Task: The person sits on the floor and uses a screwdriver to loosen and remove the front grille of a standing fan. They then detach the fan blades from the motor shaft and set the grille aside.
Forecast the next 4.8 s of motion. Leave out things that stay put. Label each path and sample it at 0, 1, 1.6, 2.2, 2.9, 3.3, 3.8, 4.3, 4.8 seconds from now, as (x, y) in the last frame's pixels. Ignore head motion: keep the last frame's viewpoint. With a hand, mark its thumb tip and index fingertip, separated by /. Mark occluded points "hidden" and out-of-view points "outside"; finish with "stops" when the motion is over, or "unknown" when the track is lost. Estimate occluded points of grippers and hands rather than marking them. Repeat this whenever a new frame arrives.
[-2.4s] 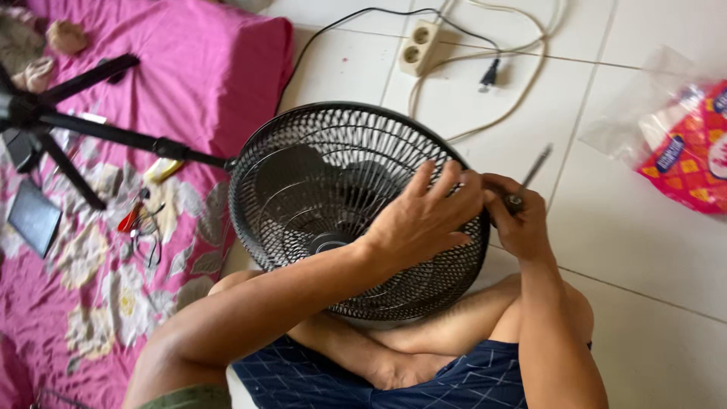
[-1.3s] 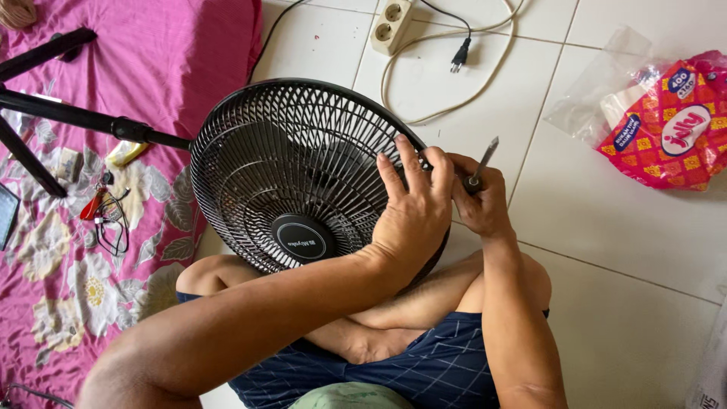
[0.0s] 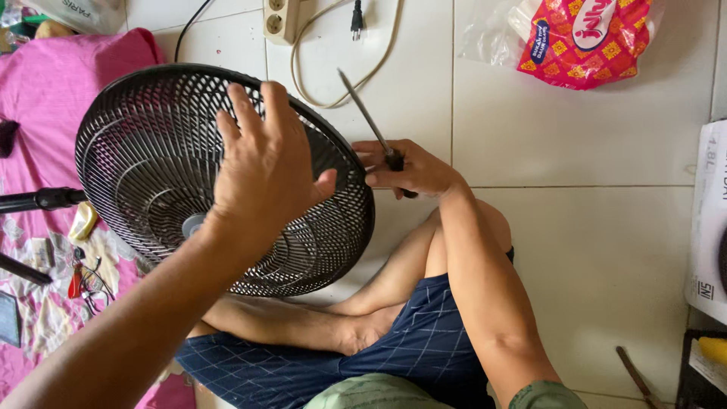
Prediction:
black standing fan: (210, 182) (213, 184) (226, 177) (235, 188) (229, 199) stops
screwdriver with black and orange handle: (381, 139) (397, 119) (382, 116) (388, 175) (271, 303) (251, 356) outside outside (193, 408)
left hand: (328, 177)/(266, 124) (359, 226)/(359, 196) (357, 206)/(352, 180) (365, 244)/(350, 246) (278, 350)/(263, 323) (264, 375)/(274, 355) outside/(252, 391) outside outside/(207, 386)
right hand: (369, 182)/(354, 152) (368, 163)/(361, 136) (367, 146)/(360, 135) (380, 175)/(366, 178) (259, 307)/(254, 293) (222, 332)/(235, 352) outside outside outside/(184, 406)

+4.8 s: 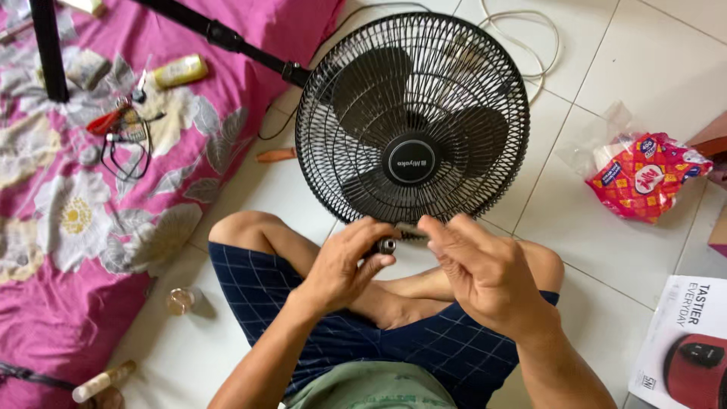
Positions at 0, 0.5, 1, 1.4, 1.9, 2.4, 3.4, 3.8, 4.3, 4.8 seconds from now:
black standing fan: (406, 125) (406, 125) (406, 125) (406, 125) (406, 125) (406, 125) (406, 125) (412, 106) (413, 101) (407, 89)
screwdriver with black and orange handle: (392, 243) (404, 246) (399, 246) (396, 247) (385, 221) (418, 198) (373, 151) (402, 144) (436, 122) (445, 123)
left hand: (395, 262)/(392, 236) (391, 252)/(391, 226) (383, 251)/(378, 230) (383, 255)/(369, 240) (377, 244)/(368, 228) (403, 229)/(395, 205) (299, 132)/(278, 124) (305, 137)/(313, 130) (330, 151)/(330, 128) (323, 151)/(322, 121)
right hand: (440, 251)/(430, 228) (439, 269)/(421, 233) (438, 254)/(440, 252) (429, 256)/(432, 256) (388, 226)/(394, 206) (403, 211)/(387, 202) (360, 158)/(372, 150) (365, 158)/(397, 145) (402, 142)/(432, 126) (413, 140)/(442, 125)

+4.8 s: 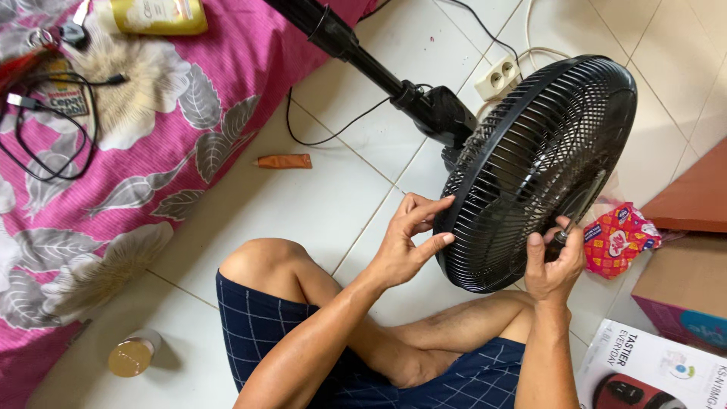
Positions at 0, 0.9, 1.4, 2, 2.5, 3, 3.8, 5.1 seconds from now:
black standing fan: (523, 170) (537, 198) (557, 208) (613, 213) (618, 186) (625, 169) (595, 131) (521, 152)
screwdriver with black and orange handle: (571, 225) (510, 295) (607, 331) outside outside outside (708, 193) (572, 174)
left hand: (452, 241)/(452, 202) (399, 116)/(424, 75) (425, 110)/(413, 115) (474, 182)/(451, 175) (391, 215)/(368, 208) (405, 212)/(388, 201) (371, 116)/(356, 97) (457, 168)/(433, 163)
right hand: (530, 233)/(556, 220) (455, 291)/(516, 265) (547, 321)/(603, 289) outside outside outside (657, 187)/(665, 176) (542, 174)/(540, 169)

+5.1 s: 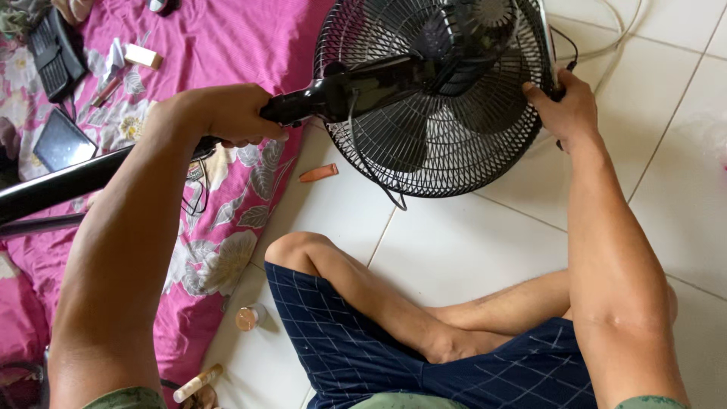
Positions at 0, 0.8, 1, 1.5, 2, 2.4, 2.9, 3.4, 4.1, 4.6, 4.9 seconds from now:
black standing fan: (420, 85) (403, 73) (397, 71) (413, 68) (453, 66) (432, 133) (424, 162) (415, 171) (419, 157) (409, 156) (417, 162)
screwdriver with black and orange handle: (553, 70) (612, 145) (616, 136) (611, 120) stops
left hand: (280, 139)/(261, 142) (259, 123)/(255, 115) (255, 123)/(238, 123) (242, 131)/(228, 124) (249, 98)/(244, 88) (268, 100)/(265, 96) (271, 119)/(268, 116) (262, 107)/(261, 102) (274, 115)/(278, 107) (360, 36)/(362, 43) (344, 21)/(379, 46)
right hand: (524, 87)/(542, 78) (606, 157)/(617, 148) (607, 156)/(617, 148) (603, 95)/(589, 83) (666, 125)/(612, 86) (642, 151)/(599, 143) (594, 155)/(579, 154) (585, 200)/(593, 147) (604, 100)/(596, 97) (384, 21)/(414, 24) (398, 38)/(419, 39)

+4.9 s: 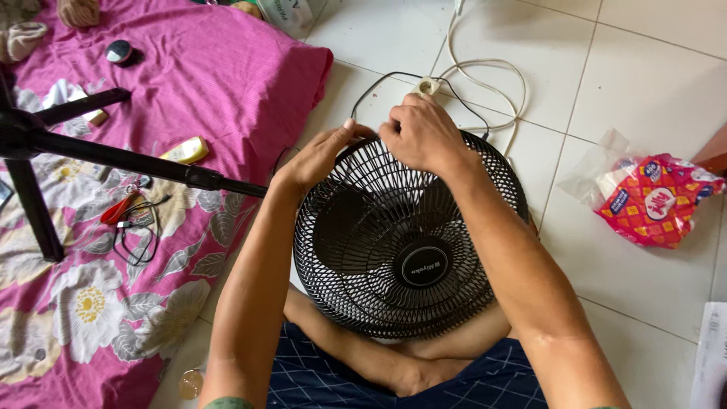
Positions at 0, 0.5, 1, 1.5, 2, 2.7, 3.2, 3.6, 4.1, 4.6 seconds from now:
black standing fan: (400, 229) (395, 238) (383, 232) (371, 240) (381, 233) (417, 220) (460, 215) (453, 213) (429, 225) (431, 210)
left hand: (351, 122)/(367, 136) (334, 126)/(373, 140) (288, 119)/(353, 139) (314, 134)/(359, 150) (341, 157)/(363, 137) (544, 173)/(527, 174) (543, 189)/(515, 180) (537, 188)/(517, 180) (521, 200)/(492, 186) (507, 276)/(523, 245)
right hand: (385, 133)/(398, 133) (377, 140)/(391, 139) (313, 170)/(327, 165) (313, 180)/(322, 175) (526, 155)/(521, 172) (533, 198)/(508, 208) (544, 217)/(522, 218) (499, 252)/(534, 244) (481, 299)/(504, 283) (504, 252)/(497, 234)

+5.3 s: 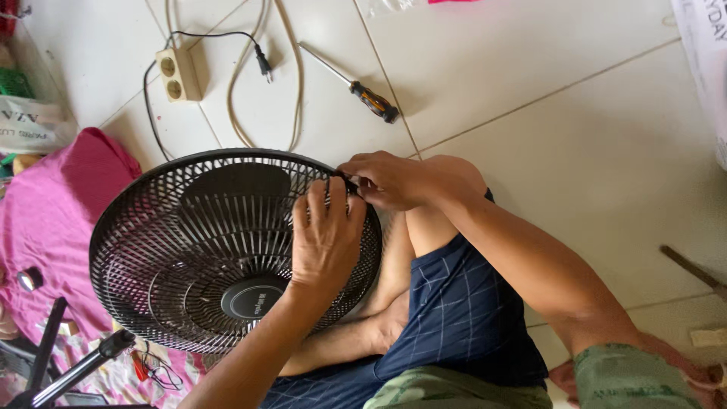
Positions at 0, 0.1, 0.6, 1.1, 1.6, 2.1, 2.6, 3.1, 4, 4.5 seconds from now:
black standing fan: (233, 250) (233, 245) (236, 243) (230, 252) (211, 263) (232, 254) (232, 253) (226, 245) (215, 253) (210, 221)
left hand: (345, 215)/(345, 199) (342, 217)/(343, 197) (335, 201)/(333, 191) (330, 213)/(327, 204) (331, 206)/(327, 181) (209, 143)/(215, 141) (212, 140)/(212, 143) (163, 108)/(170, 127) (89, 215)/(126, 213) (120, 181)/(111, 140)
right hand: (360, 187)/(333, 173) (361, 188)/(334, 171) (350, 197)/(334, 182) (355, 192)/(337, 175) (338, 212)/(336, 180) (299, 231)/(334, 171) (304, 239)/(340, 186) (280, 185)/(311, 121) (274, 217)/(303, 163) (265, 225)/(287, 163)

